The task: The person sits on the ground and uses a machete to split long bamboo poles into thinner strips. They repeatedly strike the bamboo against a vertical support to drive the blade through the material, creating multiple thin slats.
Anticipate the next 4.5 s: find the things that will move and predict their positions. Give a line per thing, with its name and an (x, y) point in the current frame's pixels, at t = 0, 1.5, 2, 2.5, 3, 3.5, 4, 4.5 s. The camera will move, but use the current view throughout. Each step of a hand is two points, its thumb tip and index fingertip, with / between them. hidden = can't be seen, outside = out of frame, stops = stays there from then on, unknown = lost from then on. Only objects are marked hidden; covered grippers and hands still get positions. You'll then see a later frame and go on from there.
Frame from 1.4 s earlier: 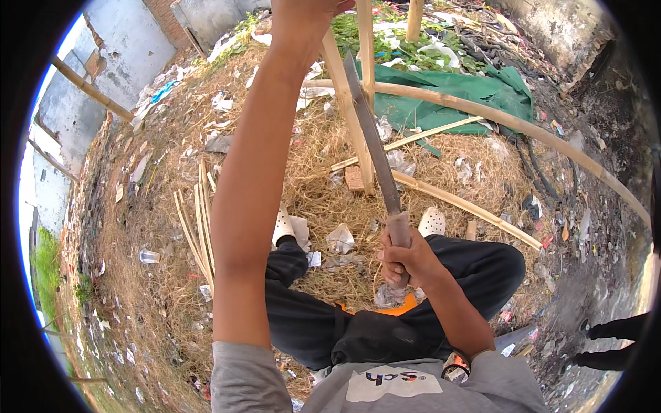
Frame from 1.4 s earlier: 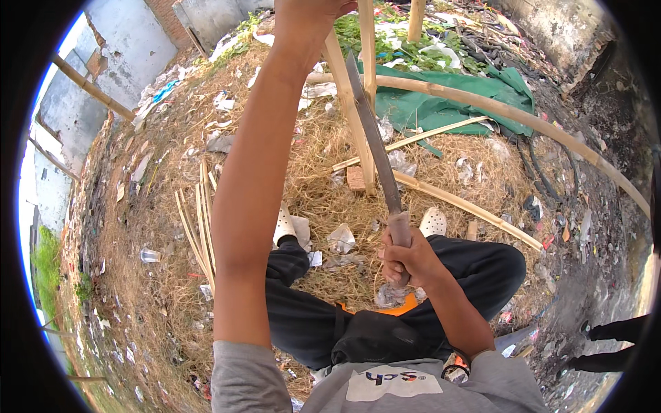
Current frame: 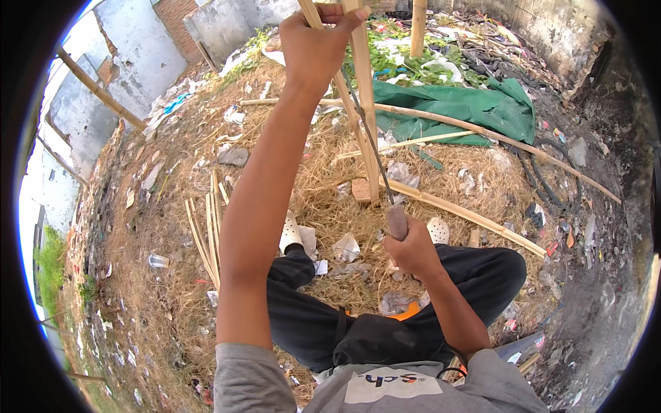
machete: (383, 173) (380, 162) (374, 204) (383, 203) (373, 201) (370, 198) (370, 180) (361, 180)
long partly split bamboo piece: (356, 93) (362, 110) (356, 114) (362, 113) (360, 116) (368, 108) (356, 99) (327, 99)
left hand: (366, 19)/(342, 20) (374, 13)/(353, 19) (365, 22)/(345, 25) (364, 12)/(345, 15) (372, 12)/(352, 16) outside/(350, 2) (353, 208)/(335, 203) (353, 215)/(337, 217)
right hand: (387, 236)/(393, 234) (377, 214)/(381, 214) (375, 242)/(377, 244) (386, 228)/(394, 230) (361, 236)/(365, 238) (347, 220)/(351, 225) (350, 201)/(344, 206) (382, 212)/(370, 219)

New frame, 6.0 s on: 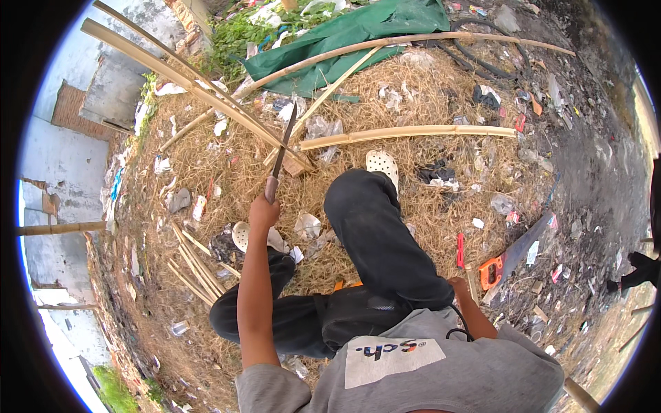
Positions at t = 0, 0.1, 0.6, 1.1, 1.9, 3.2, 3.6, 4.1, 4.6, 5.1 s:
machete: (281, 155) (287, 153) (282, 154) (289, 151) (287, 159) (267, 179) (265, 177) (282, 161) (252, 98) (289, 142)
long partly split bamboo piece: (201, 91) (210, 93) (208, 89) (221, 77) (254, 83) (230, 112) (221, 125) (255, 90) (224, 59) (253, 69)
short bamboo stick: (472, 284) (472, 284) (475, 292) (464, 269) (435, 30) (419, 145) (373, 167) stops
left hand: (277, 199)/(271, 197) (278, 199)/(272, 197) (279, 199)/(271, 197) (283, 195)/(274, 191) (277, 202)/(272, 198) (266, 225)/(263, 227) (282, 217)/(278, 221) (230, 240)/(214, 233) (174, 229)/(156, 226) (158, 151)/(117, 152)
right hand: (446, 281)/(446, 284) (445, 287)/(446, 290) (473, 313)/(484, 311) (451, 289)/(455, 290) (406, 99)/(405, 99) (401, 170)/(408, 156) (296, 215)/(303, 220) (301, 192)/(313, 193) (286, 134)/(298, 134) (309, 164)/(318, 161)

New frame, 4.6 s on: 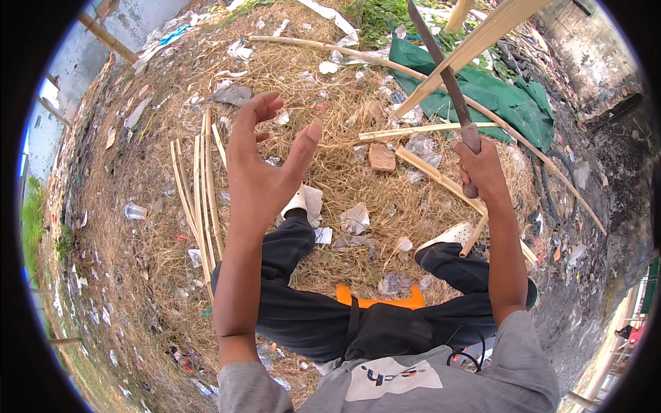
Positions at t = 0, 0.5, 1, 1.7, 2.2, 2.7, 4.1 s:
machete: (455, 95) (410, 141) (399, 146) (470, 85) (420, 141) (497, 87) (417, 145)
long partly split bamboo piece: (470, 46) (439, 61) (424, 63) (481, 44) (461, 71) (506, 48) (463, 82)
left hand: (323, 133)/(281, 102) (454, 65)/outside (475, 15)/outside (202, 106)/(244, 84) (277, 120)/(291, 119) (260, 131)/(282, 132) (310, 128)/(315, 120)
right hand: (455, 149)/(461, 157) (412, 173)/(417, 175) (399, 185)/(401, 192) (465, 140)/(468, 145) (416, 171)/(419, 175) (485, 134)/(488, 139) (409, 185)/(415, 183)

